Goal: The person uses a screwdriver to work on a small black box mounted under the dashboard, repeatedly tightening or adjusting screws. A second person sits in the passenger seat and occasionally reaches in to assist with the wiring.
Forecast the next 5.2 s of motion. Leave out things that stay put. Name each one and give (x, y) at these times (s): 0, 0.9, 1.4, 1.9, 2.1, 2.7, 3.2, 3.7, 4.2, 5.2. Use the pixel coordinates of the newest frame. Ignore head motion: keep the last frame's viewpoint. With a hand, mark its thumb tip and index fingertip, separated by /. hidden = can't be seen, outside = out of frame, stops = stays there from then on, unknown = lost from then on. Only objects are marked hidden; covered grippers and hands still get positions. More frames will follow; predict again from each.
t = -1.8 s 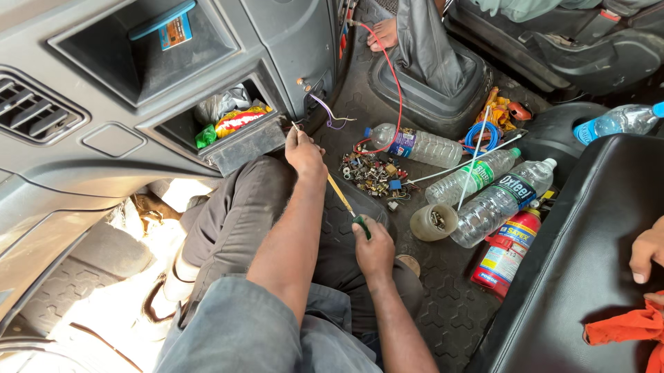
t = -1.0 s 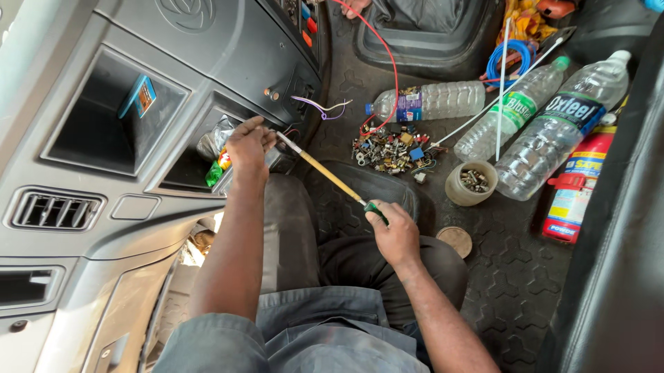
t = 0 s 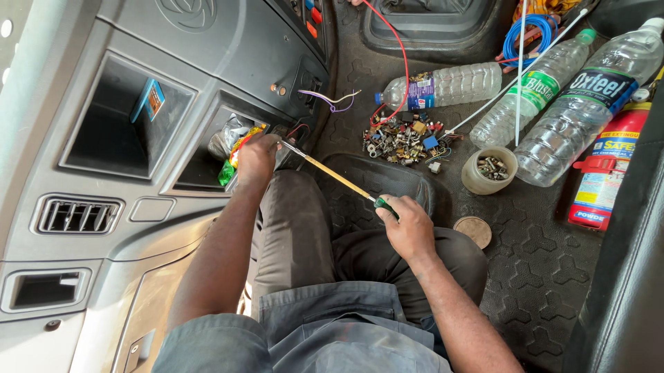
left hand: (276, 144)/(278, 137) (276, 144)/(279, 137) (275, 142)/(279, 137) (275, 142)/(278, 139) (277, 143)/(277, 138) (272, 147)/(280, 143) (275, 127)/(276, 131) (274, 122)/(279, 122) (276, 121)/(280, 123) (279, 135)/(282, 135)
right hand: (377, 210)/(382, 198) (377, 211)/(381, 199) (376, 210)/(381, 197) (377, 210)/(381, 197) (376, 210)/(380, 197) (375, 212)/(379, 202) (372, 204)/(377, 195) (370, 199)/(375, 191) (369, 201)/(373, 194) (365, 212)/(371, 205)

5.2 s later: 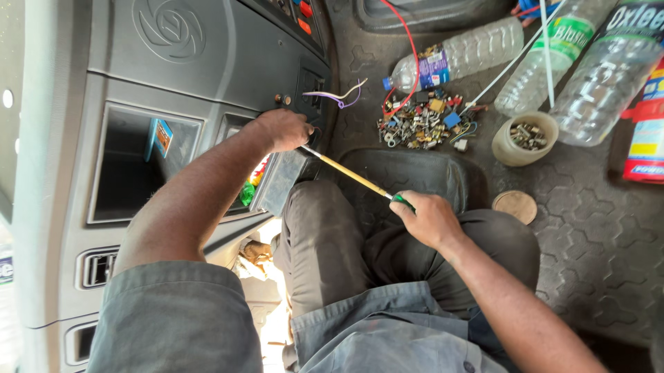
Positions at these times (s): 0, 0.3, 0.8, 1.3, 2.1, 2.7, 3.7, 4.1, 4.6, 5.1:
long screwdriver with green handle and yellow shaft: (356, 176) (357, 172) (374, 174) (376, 174) (367, 180) (389, 175) (229, 230) hidden hidden hidden
left hand: (290, 141)/(293, 140) (297, 142)/(304, 139) (314, 140)/(314, 136) (317, 138)/(317, 140) (308, 148)/(306, 148) (406, 204)/(410, 196) (262, 257)/(282, 253) (134, 236)/(151, 233) unknown
right hand: (392, 205)/(398, 195) (395, 203)/(405, 192) (404, 196)/(410, 189) (408, 195)/(414, 189) (402, 206)/(409, 203) (421, 196)/(408, 202) (404, 240)/(400, 239) outside outside outside

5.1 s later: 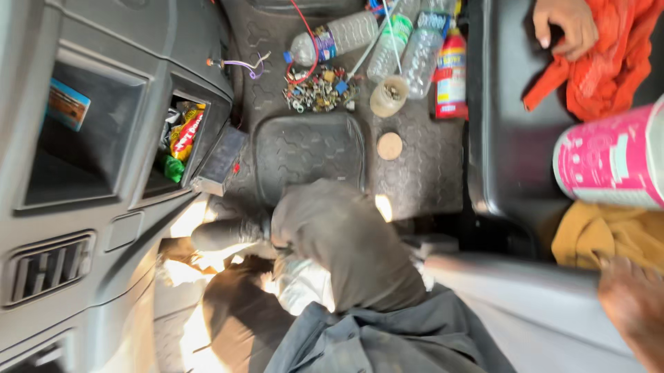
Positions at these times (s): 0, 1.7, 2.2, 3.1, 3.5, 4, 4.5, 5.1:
long screwdriver with green handle and yellow shaft: hidden hidden (214, 252) (291, 217) (288, 214) (234, 222) (235, 178) (237, 172)
left hand: outside outside (261, 236)/(268, 238) (310, 209)/(316, 213) (305, 207)/(313, 211) (251, 195)/(245, 201) (241, 155)/(231, 154) (237, 153)/(231, 150)
right hand: (610, 268)/(618, 284) (413, 179)/(411, 177) (388, 139)/(385, 137) (293, 100)/(289, 92) (304, 109)/(299, 106) (315, 100)/(313, 96) (264, 98)/(260, 97) (237, 120)/(238, 122)

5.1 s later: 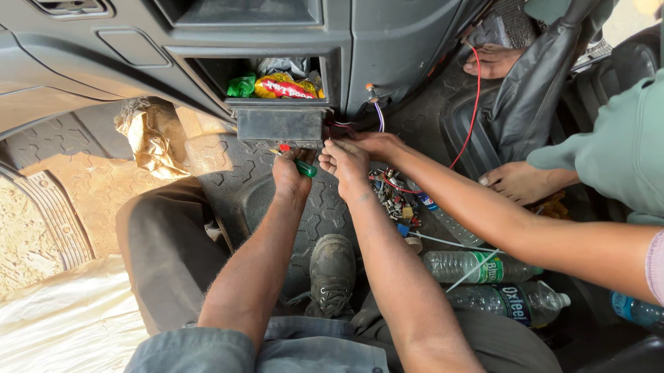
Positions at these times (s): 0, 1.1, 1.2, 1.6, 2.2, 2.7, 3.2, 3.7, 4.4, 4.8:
long screwdriver with green handle and yellow shaft: (274, 152) (316, 200) (319, 202) (324, 201) (321, 201) (321, 198) (326, 202) stops
left hand: (294, 147)/(295, 140) (303, 243)/(303, 233) (310, 239)/(311, 232) (318, 238)/(324, 235) (316, 237)/(314, 229) (317, 238)/(308, 227) (323, 243)/(325, 236) (327, 243)/(337, 243) (333, 244)/(336, 243) (329, 226)/(337, 230)
right hand: (327, 136)/(325, 138) (340, 113)/(335, 116) (341, 113)/(337, 117) (344, 113)/(340, 119) (346, 113)/(341, 118) (345, 114)/(340, 118) (344, 116)/(338, 122) (343, 116)/(336, 122) (342, 118)/(335, 123) (339, 121)/(334, 125)

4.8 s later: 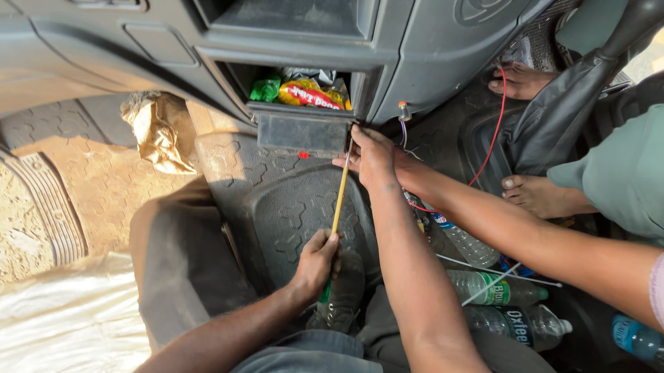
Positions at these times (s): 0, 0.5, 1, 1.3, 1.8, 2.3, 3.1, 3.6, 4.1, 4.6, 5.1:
long screwdriver with green handle and yellow shaft: (337, 212) (347, 241) (340, 217) (343, 207) (348, 204) (339, 208) (342, 210) (336, 208) (345, 203) (336, 203) (341, 208)
left hand: (336, 235)/(343, 239) (352, 180)/(360, 189) (345, 143)/(351, 154) (347, 143)/(352, 152) (351, 142)/(358, 146) (342, 147)/(353, 147) (344, 143)/(354, 149) (337, 142)/(348, 146) (342, 141)/(352, 147) (335, 140)/(348, 144) (343, 142)/(354, 147)
right hand: (354, 128)/(348, 131) (363, 145)/(357, 147) (356, 189)/(355, 183) (331, 247)/(348, 232) (336, 249)/(350, 236) (330, 253)/(341, 241) (336, 256)/(349, 240) (346, 256)/(338, 246) (339, 254)/(350, 239) (346, 253)/(338, 242) (329, 256)/(337, 238)

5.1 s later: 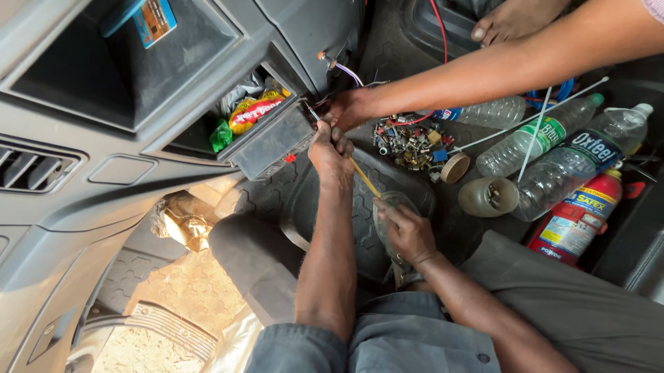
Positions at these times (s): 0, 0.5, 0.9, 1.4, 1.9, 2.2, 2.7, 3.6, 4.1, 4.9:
left hand: (319, 122)/(331, 119) (311, 124)/(323, 115) (319, 123)/(334, 118) (312, 119)/(327, 119) (314, 126)/(330, 125) (316, 123)/(331, 121) (312, 116)/(327, 115) (312, 116)/(328, 113) (314, 114)/(329, 115) (312, 109)/(326, 115)
right hand: (381, 218)/(375, 199) (393, 202)/(378, 195) (389, 212)/(392, 191) (386, 208)/(390, 192) (386, 196)/(375, 196) (377, 204)/(377, 192) (379, 204)/(380, 192) (384, 192)/(366, 193) (382, 189)/(367, 200) (381, 193)/(370, 187)

